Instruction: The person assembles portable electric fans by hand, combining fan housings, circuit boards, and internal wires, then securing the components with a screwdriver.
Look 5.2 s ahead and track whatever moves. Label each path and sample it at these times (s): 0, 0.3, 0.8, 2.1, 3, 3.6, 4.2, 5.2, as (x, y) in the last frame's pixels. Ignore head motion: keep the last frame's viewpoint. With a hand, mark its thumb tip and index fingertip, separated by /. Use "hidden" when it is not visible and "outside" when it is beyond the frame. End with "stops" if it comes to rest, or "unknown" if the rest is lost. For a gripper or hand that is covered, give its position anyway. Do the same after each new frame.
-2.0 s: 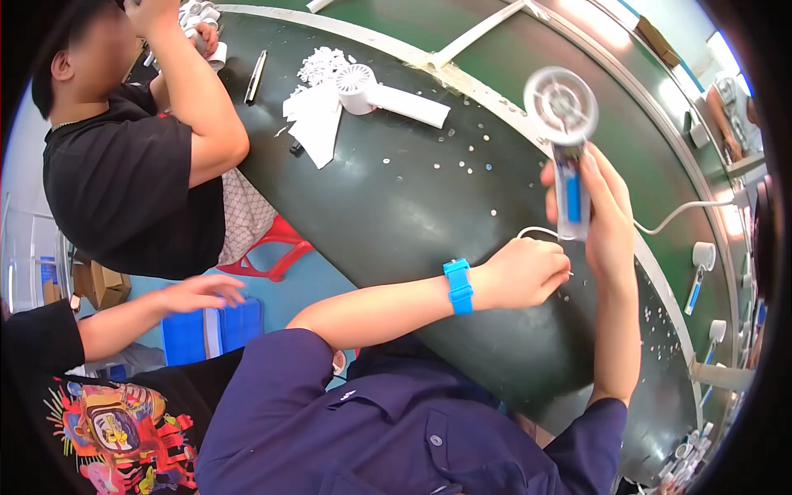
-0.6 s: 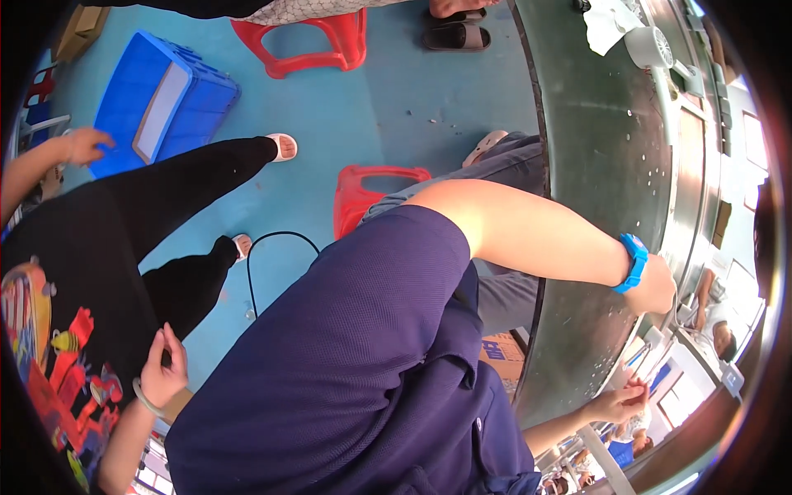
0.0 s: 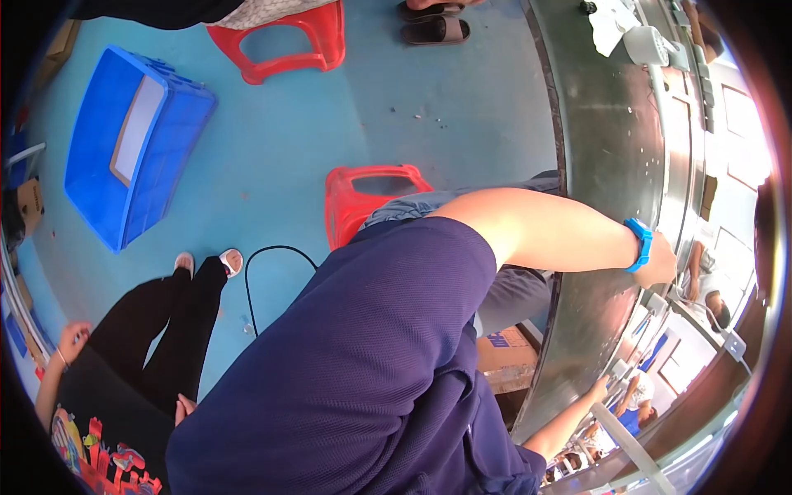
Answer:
white charging cable: hidden hidden (678, 266) (671, 281) (676, 319) stops
white handheld fan with blue battery: (662, 330) (662, 330) (662, 330) (667, 319) (671, 363) (671, 363) (674, 371) (684, 370)
left hand: (646, 283)/(652, 275) (644, 281)/(649, 276) (640, 268)/(638, 257) (631, 280)/(633, 277) (640, 294)/(642, 290) (640, 293)/(641, 288) (632, 296)/(636, 297) (632, 300)/(630, 300)
right hand: (608, 371)/(599, 388) (617, 373)/(611, 393) (634, 323)/(638, 322) (643, 293)/(651, 298) (631, 290)/(635, 289) (629, 289)/(636, 287) (628, 307)/(633, 303) (647, 310)/(637, 292)

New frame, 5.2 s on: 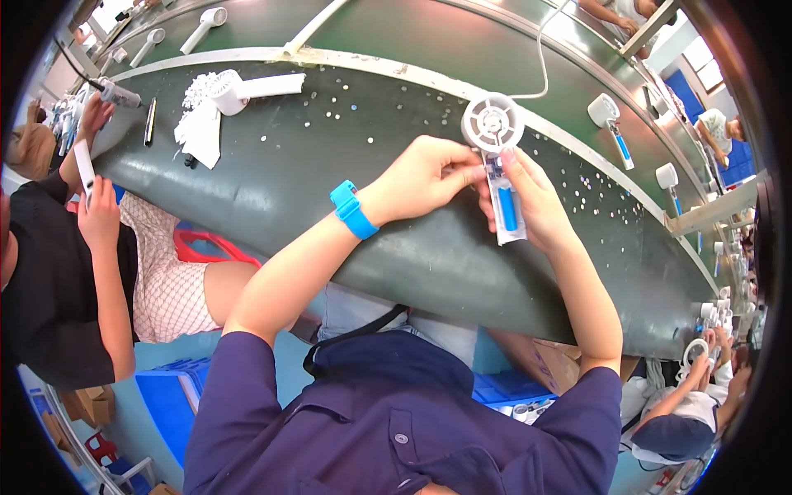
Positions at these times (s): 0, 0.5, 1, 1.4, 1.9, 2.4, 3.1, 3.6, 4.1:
white charging cable: (543, 89) (489, 64) (490, 78) (496, 81) (492, 81) (495, 85) (482, 82) (450, 122) (503, 93)
white handheld fan with blue battery: (497, 158) (736, 190) (744, 324) (740, 291) (709, 121) hidden hidden (463, 37) (317, 66)
left hand: (480, 173)/(486, 173) (454, 133)/(452, 129) (451, 156)/(449, 150) (452, 157)/(450, 152) (455, 160)/(452, 156) (455, 163)/(452, 159) (451, 162)/(446, 158) (456, 165)/(448, 165) (465, 183)/(467, 181)

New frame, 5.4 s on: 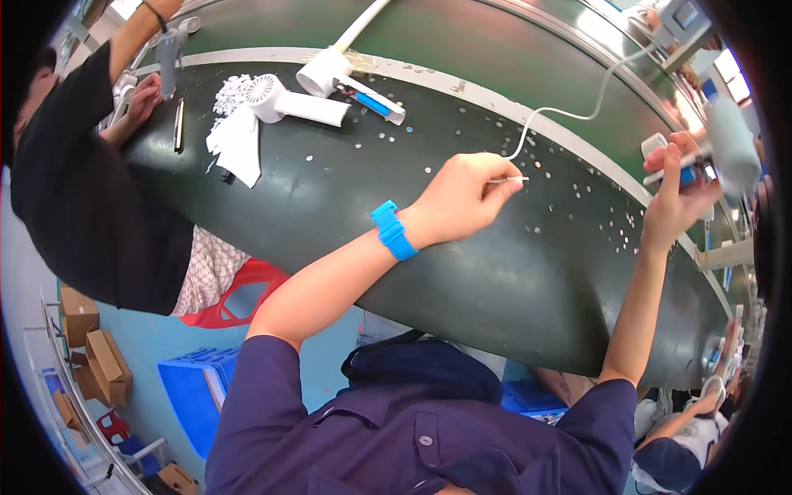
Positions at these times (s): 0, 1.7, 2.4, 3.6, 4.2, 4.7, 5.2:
white charging cable: (553, 111) (562, 117) (557, 122) (568, 121) (539, 109) (537, 108) (590, 100)
white handheld fan with blue battery: (714, 158) (730, 385) (705, 123) outside stops
white handheld fan with blue battery: (655, 148) (655, 148) (655, 148) (655, 148) (599, 108) (601, 115) (555, 156)
left hand: (516, 189)/(515, 184) (512, 174)/(514, 173) (512, 191)/(510, 187) (501, 198)/(502, 190) (494, 187)/(496, 181) (496, 182)/(497, 178) (489, 162)/(489, 159)

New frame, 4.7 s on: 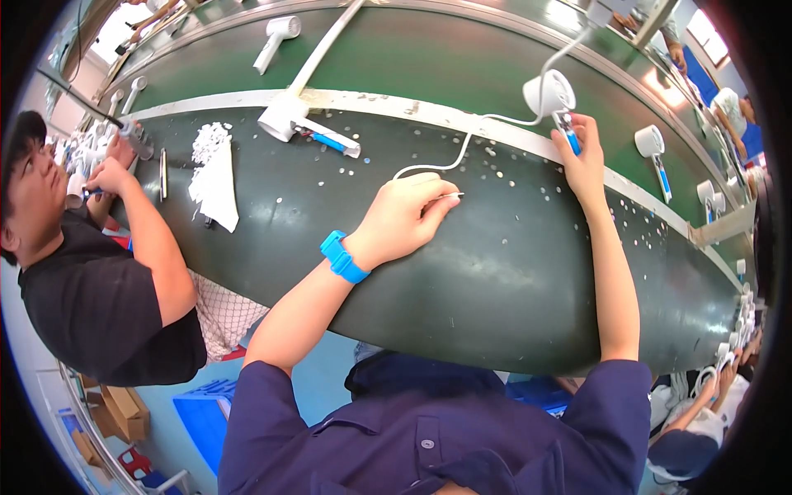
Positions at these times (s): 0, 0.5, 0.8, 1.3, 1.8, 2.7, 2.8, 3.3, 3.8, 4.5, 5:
white charging cable: (483, 118) (536, 98) (527, 122) (528, 124) (529, 123) (539, 114) (549, 126) (499, 121) (496, 121) (538, 130) (522, 129)
white handheld fan with blue battery: (557, 109) (498, 167) (458, 159) (455, 164) (457, 164) (458, 152) (466, 159) hidden hidden (371, 89) (295, 40)
left hand: (452, 200)/(453, 195) (441, 182)/(442, 178) (438, 180)/(445, 171) (442, 183)/(450, 176) (444, 186)/(451, 176) (456, 185)/(462, 174) (462, 198)/(463, 191) (448, 196)/(447, 192) (458, 200)/(456, 197) (467, 223)/(466, 219) (458, 213)/(451, 209)
right hand: (556, 132)/(568, 115) (487, 202)/(489, 170) (449, 191)/(441, 166) (450, 198)/(450, 153) (454, 198)/(447, 173) (469, 185)/(464, 176) (486, 193)/(481, 180) unknown

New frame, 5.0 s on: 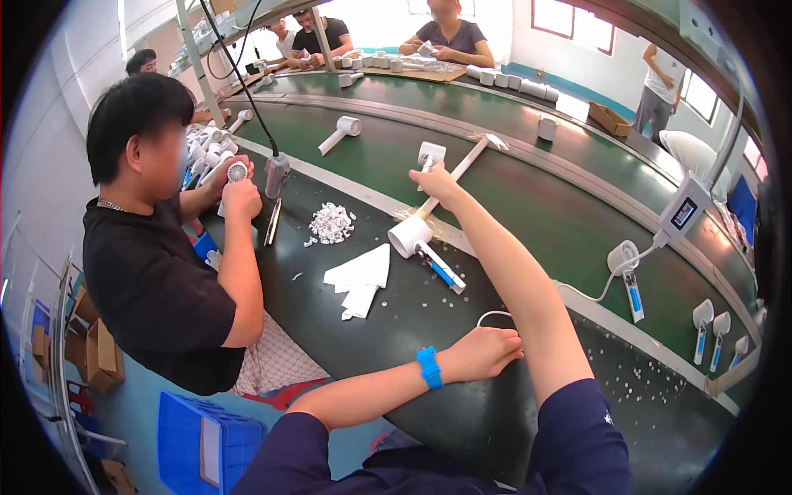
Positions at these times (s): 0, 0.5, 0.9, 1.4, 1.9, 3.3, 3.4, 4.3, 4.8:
white charging cable: (588, 297) (553, 274) (567, 287) (571, 285) (597, 302) (588, 302) (588, 299) (553, 319) (613, 298)
white handheld fan with blue battery: (429, 162) (373, 157) stops
white handheld fan with blue battery: (627, 275) (627, 275) (613, 262) (603, 353) (547, 327) hidden hidden (607, 270) (550, 271)
left hand: (520, 356)/(515, 351) (506, 326)/(509, 323) (505, 332)/(515, 323) (509, 328)/(516, 321) (515, 336)/(524, 328) (524, 340)/(527, 336) (521, 341)/(524, 337) (523, 352)/(527, 346) (526, 356)/(530, 352)
right hand: (412, 171)/(434, 166) (570, 321)/(584, 309) (606, 280)/(619, 261) (568, 333)/(569, 334) (521, 350)/(532, 323) (714, 395)/(714, 374) (724, 393)/(723, 373) (634, 281)/(592, 283) (572, 278)/(541, 281)

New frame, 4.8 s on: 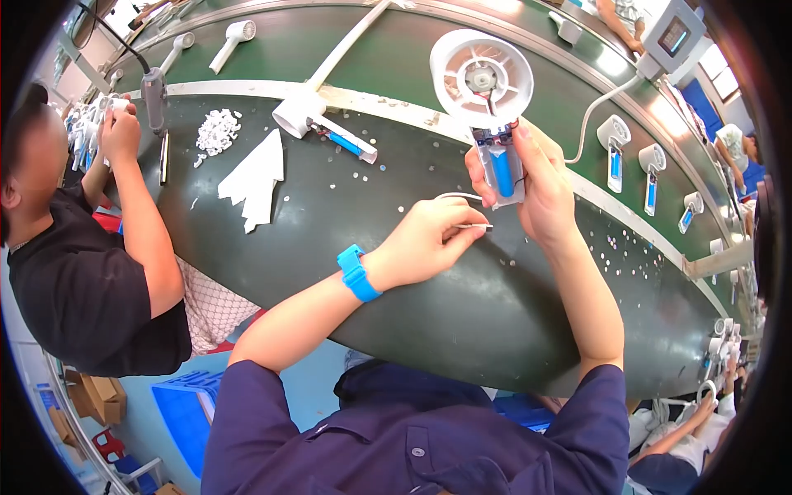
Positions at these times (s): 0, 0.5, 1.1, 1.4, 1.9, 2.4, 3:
white charging cable: (578, 155) (591, 168) (518, 131) (531, 142) (537, 149) (568, 162) (568, 158)
white handheld fan with blue battery: (489, 111) (341, 28) (297, 35) stops
white handheld fan with blue battery: (614, 147) (614, 147) (614, 147) (593, 124) (599, 210) (498, 190) (497, 194)
left hand: (478, 232)/(482, 226) (477, 240)/(492, 226) (447, 201)/(465, 188) (460, 214)/(477, 202) (463, 216)/(480, 200) (470, 209)/(481, 199) (472, 215)/(481, 203)
right hand: (523, 122)/(478, 131) (328, 49)/(334, 55) (575, 151)/(606, 145) (578, 142)/(597, 137) (569, 237)/(602, 220) (478, 219)/(471, 190) (483, 224)/(485, 192)

